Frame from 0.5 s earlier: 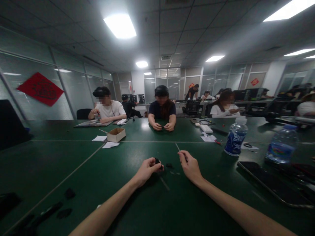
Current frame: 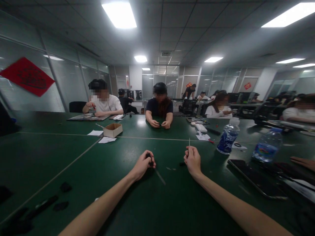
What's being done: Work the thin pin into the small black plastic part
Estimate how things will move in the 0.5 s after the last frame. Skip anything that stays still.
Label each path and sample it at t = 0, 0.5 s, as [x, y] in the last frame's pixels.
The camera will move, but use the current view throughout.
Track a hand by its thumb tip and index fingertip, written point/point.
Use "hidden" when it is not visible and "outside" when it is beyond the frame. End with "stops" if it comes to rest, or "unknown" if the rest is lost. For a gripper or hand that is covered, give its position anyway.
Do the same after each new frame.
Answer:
left hand: [152, 161]/[153, 156] [158, 158]/[151, 170]

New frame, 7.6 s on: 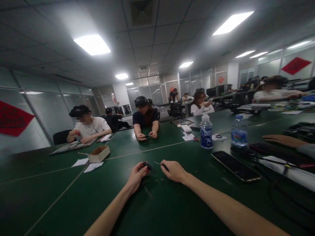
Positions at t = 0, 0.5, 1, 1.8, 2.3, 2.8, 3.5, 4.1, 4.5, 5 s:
thin metal pin tool with black handle: [160, 165] [160, 168] [159, 170] [158, 172] [158, 168] [157, 171] [158, 171] [158, 171] [160, 164] [157, 172]
right hand: [162, 166]/[161, 167] [161, 172]/[160, 172] [160, 173]/[160, 174] [160, 174]/[160, 177] [159, 170]/[160, 173] [158, 173]/[159, 176] [159, 172]/[160, 176] [159, 173]/[160, 176] [161, 166]/[161, 170] [158, 173]/[158, 176]

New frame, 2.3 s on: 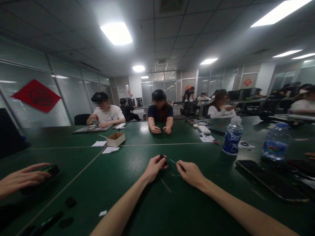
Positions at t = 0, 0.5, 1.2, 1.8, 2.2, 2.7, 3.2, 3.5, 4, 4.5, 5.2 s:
left hand: [167, 159]/[167, 158] [165, 157]/[166, 152] [167, 160]/[166, 153] [167, 160]/[167, 155] [166, 159]/[167, 156] [165, 159]/[165, 154] [166, 159]/[167, 156] [166, 159]/[167, 159] [166, 159]/[166, 158] [165, 164]/[165, 157] [163, 164]/[163, 154]

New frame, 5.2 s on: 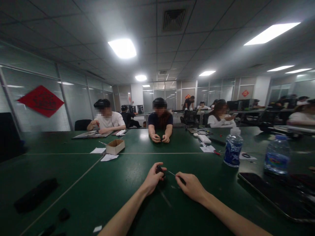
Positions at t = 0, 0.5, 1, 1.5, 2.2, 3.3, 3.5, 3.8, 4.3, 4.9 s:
left hand: [163, 175]/[163, 164] [163, 176]/[164, 164] [166, 170]/[163, 164] [164, 168]/[163, 163] [167, 171]/[166, 166] [166, 169]/[166, 165] [166, 169]/[166, 164] [167, 170]/[167, 164] [168, 171]/[168, 169] [166, 169]/[166, 164]

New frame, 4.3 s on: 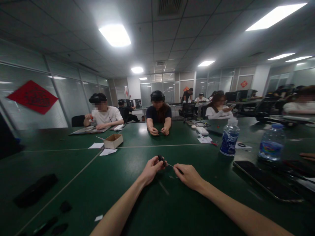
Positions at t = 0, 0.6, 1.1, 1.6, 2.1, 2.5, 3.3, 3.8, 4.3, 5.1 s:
left hand: [165, 162]/[165, 160] [163, 160]/[163, 156] [163, 162]/[164, 157] [164, 162]/[164, 159] [164, 163]/[165, 160] [164, 162]/[165, 160] [164, 162]/[165, 161] [165, 163]/[166, 161] [163, 164]/[163, 158] [161, 168]/[163, 160]

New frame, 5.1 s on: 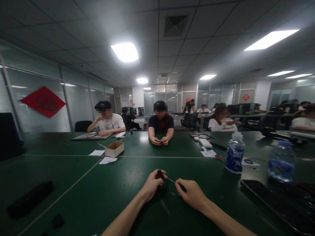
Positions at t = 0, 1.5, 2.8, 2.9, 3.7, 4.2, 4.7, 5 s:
left hand: [163, 182]/[165, 173] [167, 177]/[167, 169] [165, 174]/[166, 171] [167, 176]/[168, 173] [165, 174]/[166, 170] [165, 174]/[167, 173] [167, 176]/[168, 176] [165, 174]/[166, 172]

